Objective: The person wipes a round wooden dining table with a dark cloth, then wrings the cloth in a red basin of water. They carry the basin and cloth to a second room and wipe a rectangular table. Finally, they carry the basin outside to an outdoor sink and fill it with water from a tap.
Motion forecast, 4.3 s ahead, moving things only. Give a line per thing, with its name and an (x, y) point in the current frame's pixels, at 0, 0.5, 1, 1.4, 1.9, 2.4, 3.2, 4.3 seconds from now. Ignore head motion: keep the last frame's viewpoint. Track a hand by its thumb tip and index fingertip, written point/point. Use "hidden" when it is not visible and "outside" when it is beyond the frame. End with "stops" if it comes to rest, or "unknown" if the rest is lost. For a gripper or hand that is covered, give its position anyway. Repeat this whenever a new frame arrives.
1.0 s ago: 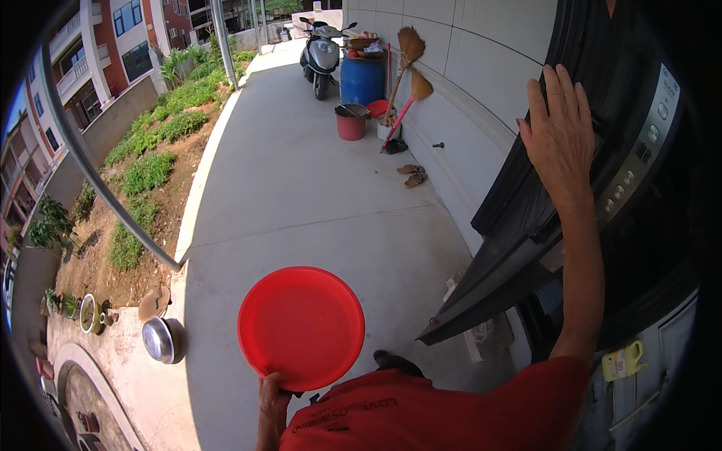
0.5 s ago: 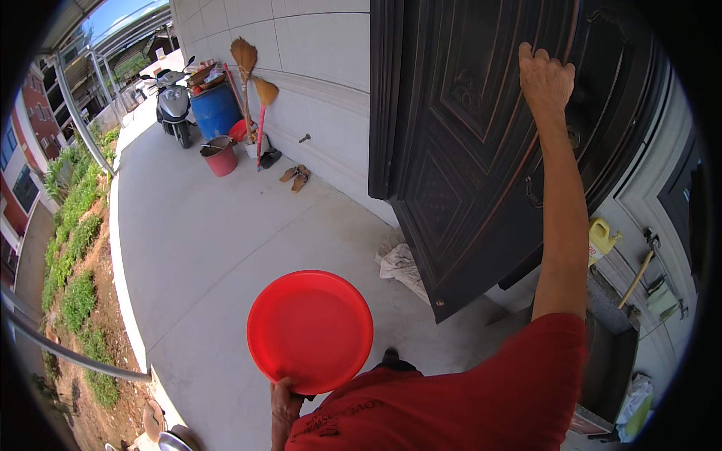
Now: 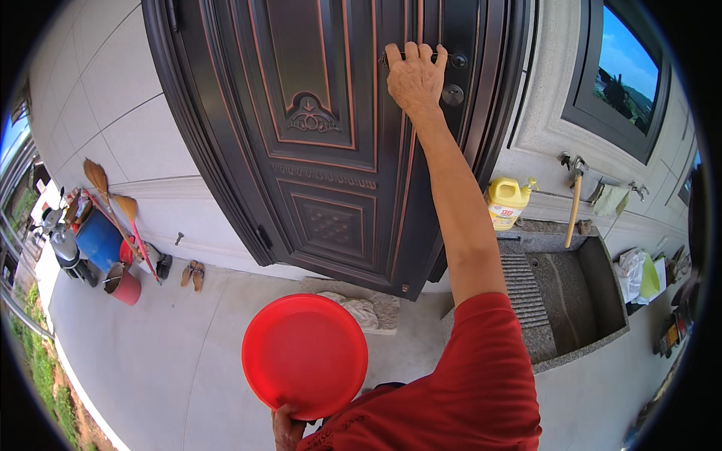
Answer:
red plastic basin: (305, 356) (345, 298) (392, 276) (496, 314) (587, 346) (606, 320) (597, 282) (554, 281)
dark cloth: hidden hidden (332, 309) (433, 341) (546, 366) (553, 350) (557, 336) (548, 325)
dark ornate metal door: (310, 116) (316, 107) (323, 105) stops
left hand: (293, 408)/(292, 392) (308, 348)/(309, 334) (343, 295)/(353, 278) (446, 327)/(455, 311) (564, 342)/(558, 345) (557, 327)/(556, 339) (557, 323)/(550, 316) (546, 310)/(537, 301)
right hand: (403, 64)/(393, 48) (405, 72)/(399, 52) (448, 163)/(466, 130) (534, 341)/(526, 331) (605, 378)/(601, 360) (628, 333)/(628, 317) (604, 300)/(610, 276) (570, 167)/(569, 153)

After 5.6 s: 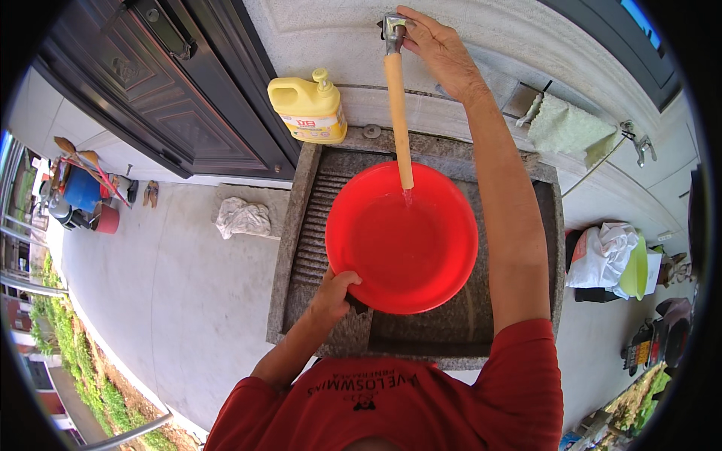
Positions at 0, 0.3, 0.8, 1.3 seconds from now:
dark cloth: (357, 304) (355, 302) (350, 293) (350, 288)
left hand: (357, 278)/(358, 258) (355, 277)/(354, 255) (353, 267)/(353, 249) (356, 262)/(357, 245)
right hand: (408, 25)/(396, 11) (468, 113)/(470, 96) (455, 235)/(451, 217) (451, 247)/(448, 224)

